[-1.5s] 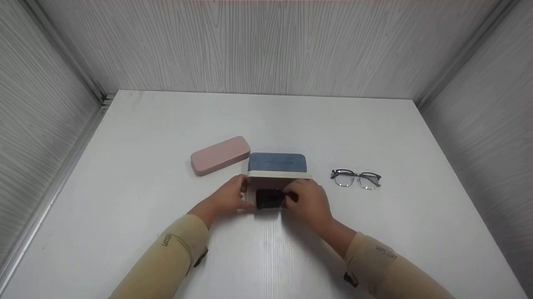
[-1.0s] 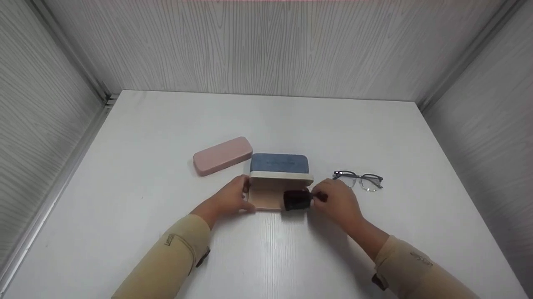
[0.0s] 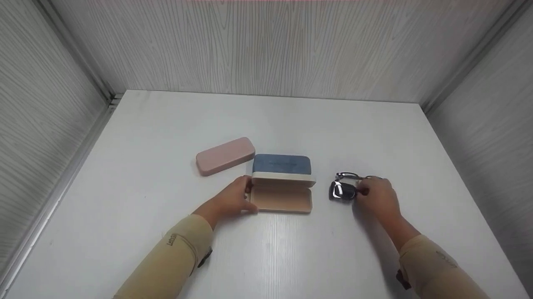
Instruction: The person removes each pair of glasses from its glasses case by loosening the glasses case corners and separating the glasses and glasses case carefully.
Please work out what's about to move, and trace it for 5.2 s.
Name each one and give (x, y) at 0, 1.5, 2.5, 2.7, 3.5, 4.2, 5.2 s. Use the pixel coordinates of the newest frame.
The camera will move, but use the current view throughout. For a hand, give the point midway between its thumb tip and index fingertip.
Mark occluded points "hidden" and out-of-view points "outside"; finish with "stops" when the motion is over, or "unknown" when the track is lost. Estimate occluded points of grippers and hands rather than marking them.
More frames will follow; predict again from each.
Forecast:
right hand: (354, 188) (334, 169) (303, 180) (301, 180) (299, 184) (299, 190) (303, 193)

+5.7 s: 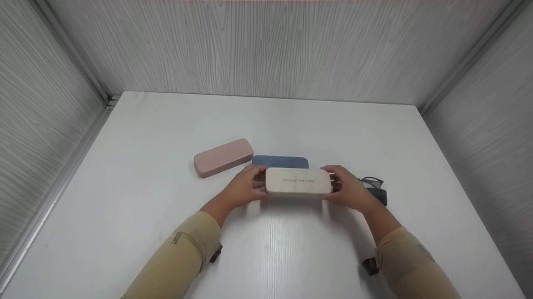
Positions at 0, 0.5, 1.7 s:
cream glasses case: (298, 182) (329, 161) (356, 158)
left hand: (266, 178) (296, 157) (326, 151)
right hand: (316, 180) (346, 158) (372, 155)

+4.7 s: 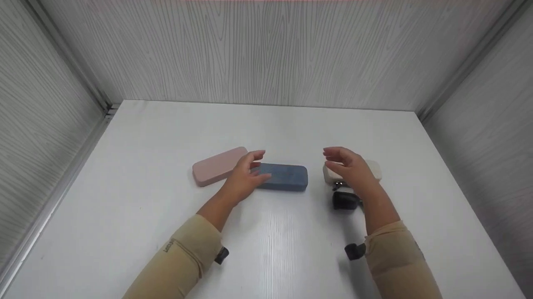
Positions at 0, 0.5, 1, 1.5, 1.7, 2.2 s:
left hand: (265, 160) (237, 161) (198, 161) (198, 166) (199, 167) (190, 172)
right hand: (320, 152) (301, 161) (297, 162) (292, 162) (287, 162) (269, 168)

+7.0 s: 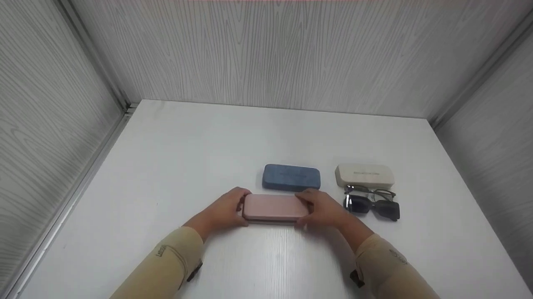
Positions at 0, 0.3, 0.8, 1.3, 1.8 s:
right hand: (292, 203) (292, 200) (294, 193) (292, 181) (301, 180)

